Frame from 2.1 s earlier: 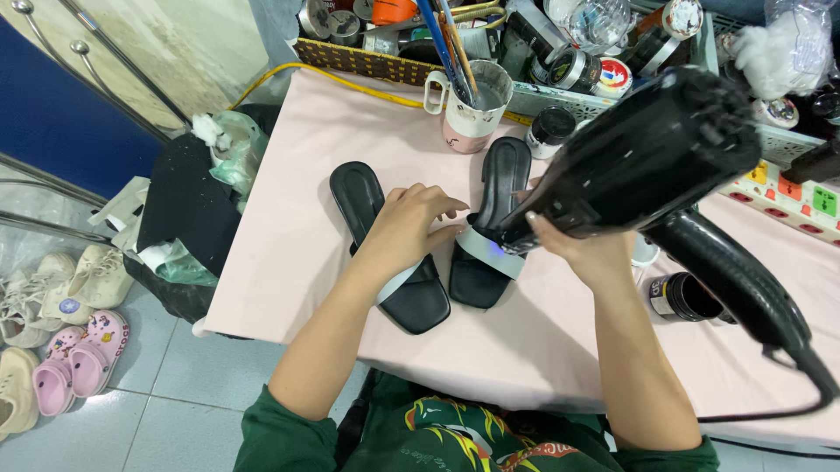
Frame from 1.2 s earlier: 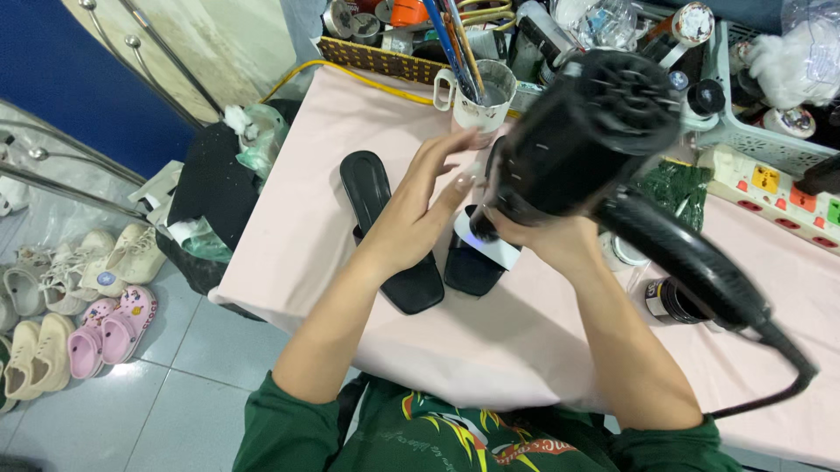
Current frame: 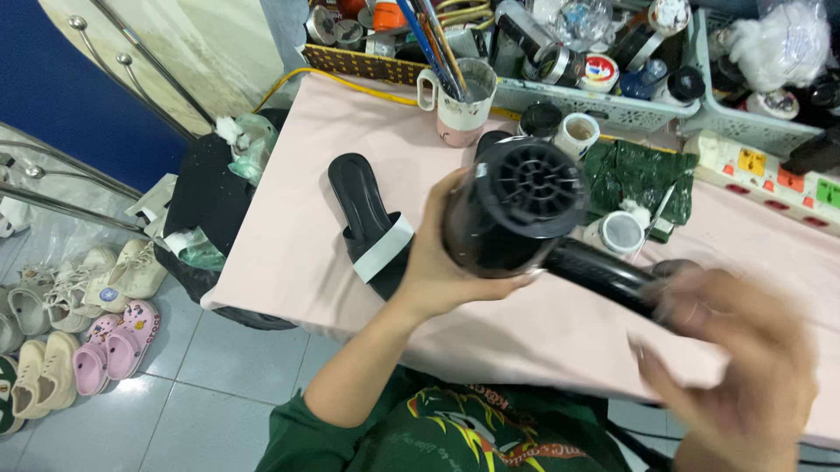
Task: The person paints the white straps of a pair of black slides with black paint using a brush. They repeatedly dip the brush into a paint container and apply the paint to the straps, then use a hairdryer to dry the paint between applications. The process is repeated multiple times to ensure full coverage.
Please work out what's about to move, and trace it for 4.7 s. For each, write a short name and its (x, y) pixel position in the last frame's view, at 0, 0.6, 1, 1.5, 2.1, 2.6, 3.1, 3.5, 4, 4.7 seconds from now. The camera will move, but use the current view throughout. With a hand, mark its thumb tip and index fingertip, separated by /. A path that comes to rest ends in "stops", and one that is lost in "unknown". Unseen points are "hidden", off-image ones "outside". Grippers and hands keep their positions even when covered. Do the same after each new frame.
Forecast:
black hair dryer: (525, 216) (651, 187) (673, 166) outside (832, 234) stops
black slide with white strap: (491, 147) (491, 147) (491, 147) (479, 207) (490, 208) (524, 195) (538, 192) (539, 197) (545, 202) (527, 198)
thin clear-handled paintbrush: (644, 239) (644, 239) (644, 239) (644, 239) (644, 239) (644, 239) (640, 233) (673, 212) (838, 187) outside
left hand: (524, 284)/(470, 170) (558, 236)/(532, 149) (460, 211)/(474, 185) (470, 222)/(467, 218) (504, 201)/(485, 214) (522, 169)/(518, 193) (521, 166)/(533, 192) (508, 176)/(526, 191) (493, 185)/(518, 178) (531, 176)/(536, 172)
right hand: (610, 341)/(631, 299) (656, 268)/(700, 229) (683, 240)/(721, 221) (838, 236)/outside (812, 281)/outside (694, 223)/(685, 207) (677, 207)/(668, 202) (707, 195)/(721, 193) (747, 202)/(764, 197) (799, 239)/(797, 238)

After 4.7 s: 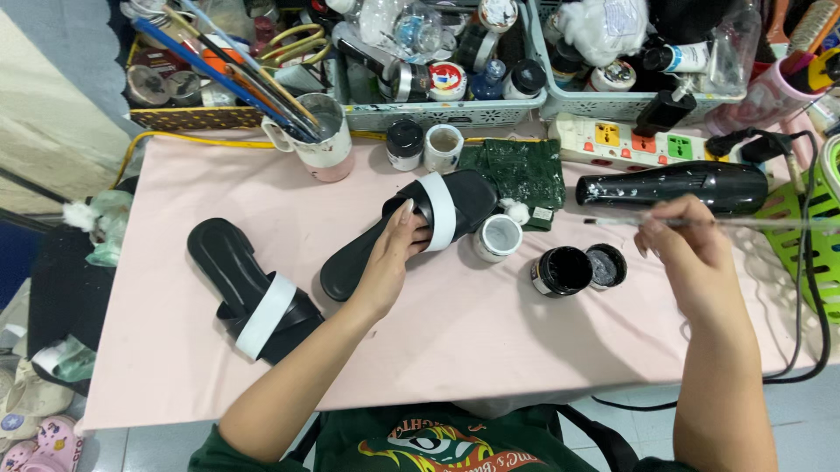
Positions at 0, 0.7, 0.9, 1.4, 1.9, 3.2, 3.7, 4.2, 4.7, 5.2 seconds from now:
black slide with white strap: (407, 233) (393, 247) (394, 247) (392, 250) (395, 245) (383, 277) (381, 277) (381, 277) (383, 279) (390, 275)
thin clear-handled paintbrush: (709, 222) (702, 296) (663, 300) (648, 288) (684, 331) (501, 343) (518, 337) (513, 326) (583, 304) (421, 90)
left hand: (402, 214)/(417, 201) (396, 217)/(408, 218) (397, 218)/(408, 219) (398, 221)/(410, 222) (408, 222)/(411, 213) (403, 267)/(399, 269) (404, 265)/(398, 270) (403, 265)/(397, 270) (405, 267)/(398, 271) (411, 262)/(406, 261)
right hand: (653, 222)/(652, 221) (642, 277)/(646, 275) (609, 282)/(618, 276) (602, 272)/(613, 268) (641, 306)/(653, 317) (460, 339)/(470, 336) (462, 332)/(473, 333) (464, 323)/(474, 322) (527, 303)/(535, 308) (389, 91)/(400, 89)

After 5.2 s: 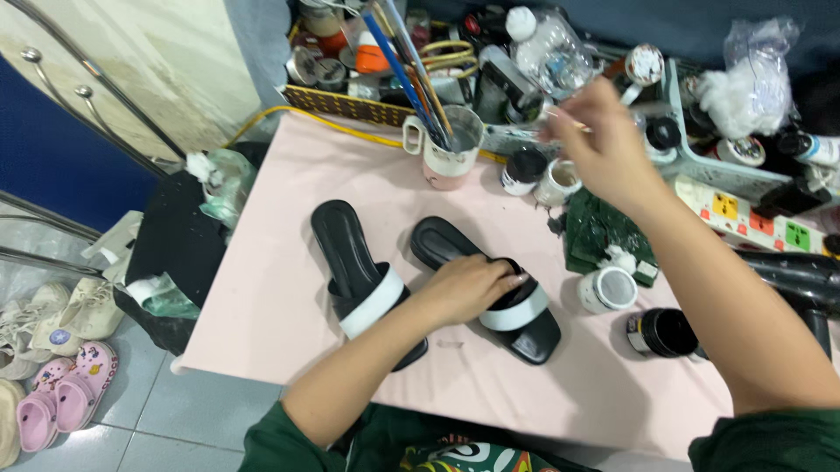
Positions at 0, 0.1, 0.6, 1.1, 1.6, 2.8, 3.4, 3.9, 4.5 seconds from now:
thin clear-handled paintbrush: (577, 126) (515, 100) (437, 83) hidden hidden hidden hidden hidden hidden
long blue and tan paintbrush: hidden hidden (411, 55) (482, 11) (491, 32) (536, 28) (771, 200) (807, 203) (816, 241)
left hand: (519, 281)/(505, 279) (519, 282)/(504, 278) (464, 193)/(426, 156) (440, 102)/(411, 73) (437, 102)/(420, 88) (437, 106)/(418, 91) (618, 206)/(630, 192) (584, 213)/(623, 183) (579, 215)/(607, 187)
right hand: (554, 121)/(561, 120) (494, 92)/(508, 98) (429, 80)/(417, 37) (463, 24)/(478, 22) (476, 53)/(478, 43) (507, 41)/(530, 43) (730, 203)/(743, 204) (778, 191)/(783, 205) (765, 228)/(772, 237)

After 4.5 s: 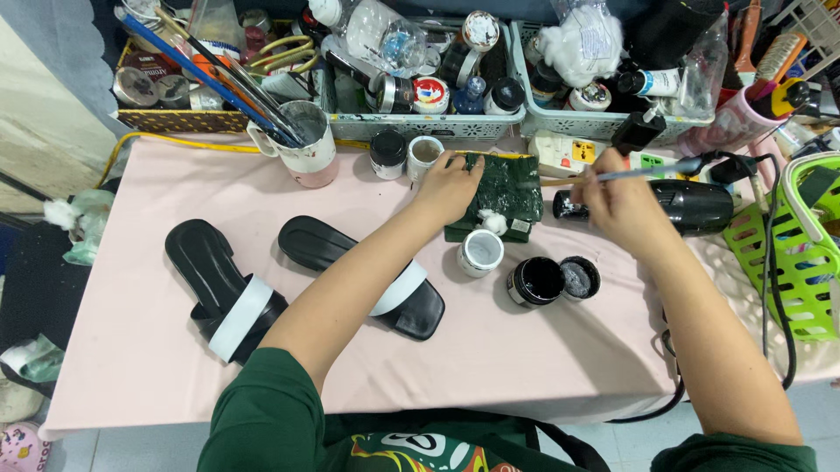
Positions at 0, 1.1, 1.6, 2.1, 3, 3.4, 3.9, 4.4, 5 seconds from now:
long blue and tan paintbrush: (627, 174) (762, 241) (727, 322) (683, 318) (737, 283) (722, 309) (720, 335) (539, 344) (550, 328)
open black paint jar: (535, 282) (535, 282) (535, 282) (523, 282) (519, 252) stops
left hand: (458, 189)/(477, 157) (463, 195)/(486, 155) (496, 281)/(490, 273) (512, 327)/(494, 275) (527, 330)/(521, 281) (545, 349)/(545, 302) (531, 354)/(533, 319) (370, 288)/(369, 277) (377, 293)/(369, 294)
right hand: (589, 170)/(598, 177) (747, 234)/(745, 245) (667, 295)/(690, 301) (582, 295)/(595, 287) (688, 267)/(695, 278) (611, 284)/(625, 282) (685, 316)/(696, 314) (450, 341)/(454, 332) (448, 342)/(451, 332)

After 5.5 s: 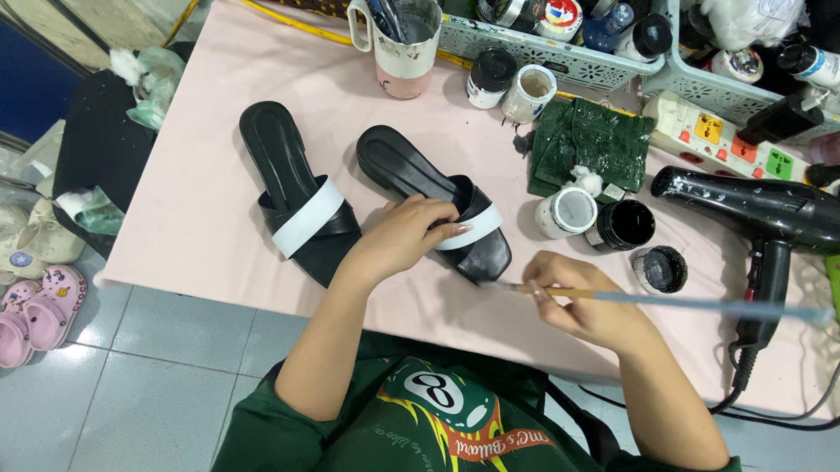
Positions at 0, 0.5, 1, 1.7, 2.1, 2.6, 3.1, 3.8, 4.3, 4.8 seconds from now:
long blue and tan paintbrush: (659, 300) (644, 297) (646, 298) (681, 289) (646, 298) (650, 300) (668, 293) (671, 337) (658, 368) (634, 390)
right hand: (529, 293)/(536, 282) (529, 280)/(531, 269) (534, 274)/(542, 265) (545, 271)/(552, 261) (543, 266)/(552, 258) (544, 261)/(556, 259) (549, 259)/(562, 259) (550, 285)/(566, 286) (551, 295)/(569, 297) (550, 317)/(557, 319)

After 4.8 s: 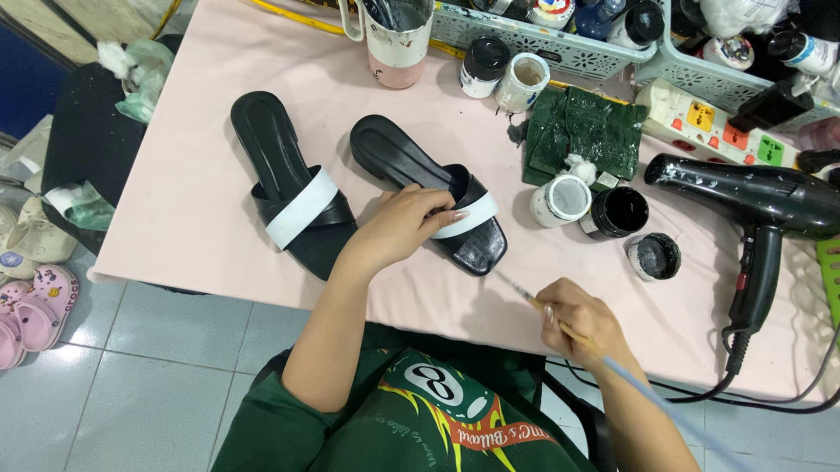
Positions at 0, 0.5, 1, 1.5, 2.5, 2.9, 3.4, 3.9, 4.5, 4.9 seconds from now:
long blue and tan paintbrush: (627, 376) (661, 363) (623, 356) (632, 361) (656, 363) (660, 327) (674, 310) (627, 302) (659, 297) (651, 299)
right hand: (545, 306)/(552, 308) (550, 301)/(564, 300) (515, 301)/(526, 289) (517, 309)/(526, 298) (532, 314)/(542, 303) (543, 286)/(553, 279) (547, 280)/(560, 279) (535, 261)/(547, 256) (542, 260)/(557, 257) (535, 263)/(546, 258)

